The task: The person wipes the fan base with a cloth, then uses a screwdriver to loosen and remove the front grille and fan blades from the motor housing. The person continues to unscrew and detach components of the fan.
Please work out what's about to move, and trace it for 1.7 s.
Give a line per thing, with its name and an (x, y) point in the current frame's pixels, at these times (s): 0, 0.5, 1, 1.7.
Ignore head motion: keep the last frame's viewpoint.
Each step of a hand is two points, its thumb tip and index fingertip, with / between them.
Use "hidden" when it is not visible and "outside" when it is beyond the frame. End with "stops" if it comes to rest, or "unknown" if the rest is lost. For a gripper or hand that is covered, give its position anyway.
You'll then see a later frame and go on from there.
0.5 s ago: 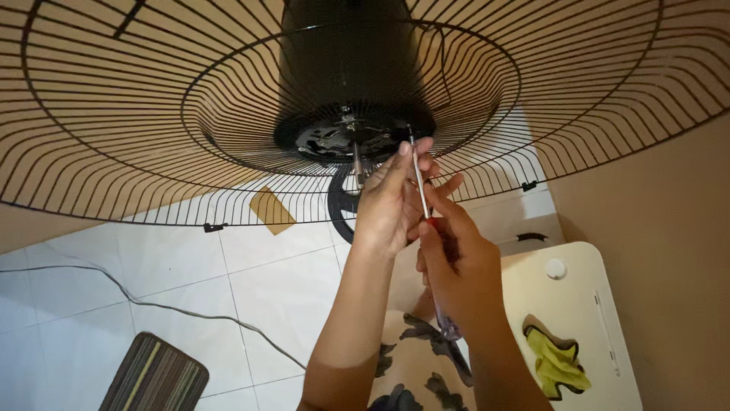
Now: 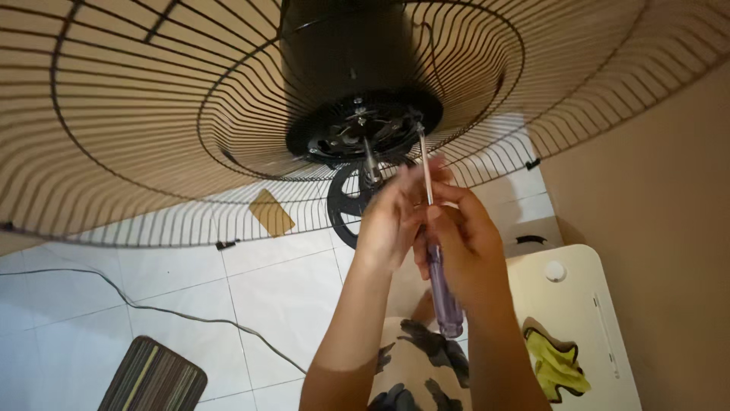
screwdriver with purple and red handle: (435, 234) (442, 208) (446, 208) (442, 214)
left hand: (405, 167)/(442, 167) (425, 164)/(447, 166) (421, 174)/(461, 162) (421, 169)/(444, 179)
right hand: (434, 208)/(425, 189) (434, 273)/(460, 219) (453, 268)/(478, 227) (469, 247)/(439, 240)

